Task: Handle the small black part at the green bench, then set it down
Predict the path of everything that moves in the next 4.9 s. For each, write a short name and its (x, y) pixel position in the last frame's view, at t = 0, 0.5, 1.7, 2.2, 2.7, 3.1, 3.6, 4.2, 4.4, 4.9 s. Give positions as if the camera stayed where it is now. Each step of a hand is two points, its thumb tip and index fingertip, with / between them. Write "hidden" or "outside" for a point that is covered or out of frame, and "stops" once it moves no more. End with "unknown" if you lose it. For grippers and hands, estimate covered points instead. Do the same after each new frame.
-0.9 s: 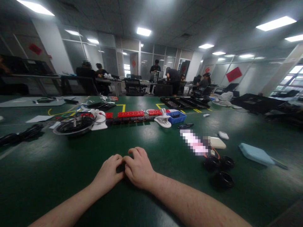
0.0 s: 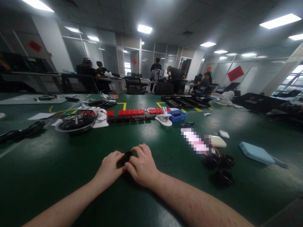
small black cylindrical part: (125, 158) (126, 159) (127, 166) (128, 165) (128, 165) (128, 165) (125, 166) (126, 160) stops
left hand: (127, 164)/(127, 160) (130, 165)/(127, 162) (128, 170)/(131, 166) (128, 170)/(130, 168) (128, 170)/(130, 168) (128, 170)/(129, 168) (123, 170)/(128, 169) (123, 167)/(126, 164) (124, 166)/(126, 163) (128, 166)/(126, 163)
right hand: (127, 165)/(129, 163) (129, 159)/(134, 157) (126, 168)/(130, 161) (126, 168)/(130, 161) (126, 168)/(130, 161) (127, 168)/(130, 162) (122, 174)/(125, 167) (126, 168)/(128, 165) (126, 166)/(129, 163) (126, 163)/(135, 159)

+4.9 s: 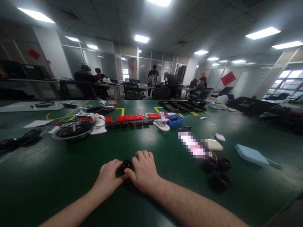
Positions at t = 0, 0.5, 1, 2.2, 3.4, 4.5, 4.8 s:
left hand: (126, 172)/(124, 170) (128, 175)/(125, 173) (124, 179)/(128, 175) (125, 178)/(127, 176) (122, 174)/(124, 172) (125, 177)/(125, 175) (126, 177)/(127, 176)
right hand: (124, 170)/(133, 165) (123, 171)/(133, 165) (122, 176)/(129, 169) (123, 176)/(129, 169) (123, 176)/(125, 173) (122, 176)/(130, 166) (122, 178)/(130, 167)

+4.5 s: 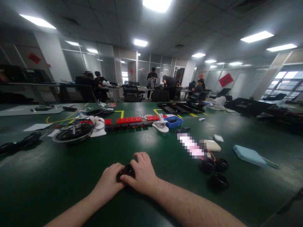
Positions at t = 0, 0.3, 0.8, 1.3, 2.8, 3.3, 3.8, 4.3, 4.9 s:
right hand: (121, 178)/(130, 167) (122, 179)/(129, 169) (121, 181)/(127, 170) (123, 177)/(126, 171) (122, 180)/(122, 174) (121, 180)/(122, 175) (122, 181)/(123, 178) (121, 181)/(123, 178) (122, 180)/(126, 177)

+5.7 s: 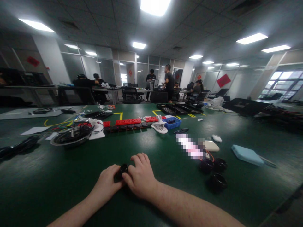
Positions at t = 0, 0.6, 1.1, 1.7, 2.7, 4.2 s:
small black cylindrical part: (123, 171) (125, 174) (125, 176) (125, 177) (125, 179) (121, 181)
left hand: (124, 178)/(122, 177) (124, 182)/(123, 180) (123, 182)/(123, 180) (125, 185)/(124, 183) (125, 185)/(125, 182) (127, 185)/(127, 179)
right hand: (123, 175)/(128, 171) (120, 180)/(130, 170) (118, 186)/(130, 171) (119, 186)/(128, 174) (123, 185)/(126, 177) (120, 192)/(122, 181)

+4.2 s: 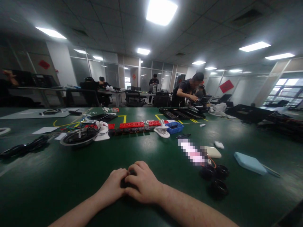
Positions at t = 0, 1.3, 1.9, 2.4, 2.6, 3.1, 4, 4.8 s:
small black cylindrical part: (126, 182) (127, 177) (128, 177) (129, 177) (129, 177) (130, 178) (129, 179) (128, 181)
right hand: (125, 192)/(127, 181) (130, 177)/(136, 174) (129, 178)/(135, 173) (128, 180)/(133, 173) (128, 181)/(133, 173) (126, 186)/(132, 175) (126, 188)/(129, 175) (126, 186)/(126, 177)

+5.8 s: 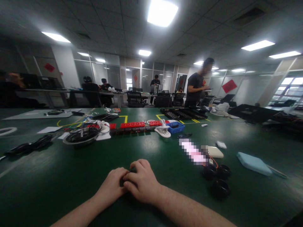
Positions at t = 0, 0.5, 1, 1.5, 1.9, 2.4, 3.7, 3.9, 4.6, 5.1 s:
right hand: (125, 184)/(125, 179) (123, 187)/(130, 183) (128, 177)/(136, 177) (129, 176)/(136, 174) (126, 181)/(134, 173) (125, 183)/(132, 176) (128, 183)/(128, 177) (128, 181)/(128, 176) (128, 181)/(129, 177) (125, 188)/(127, 184)

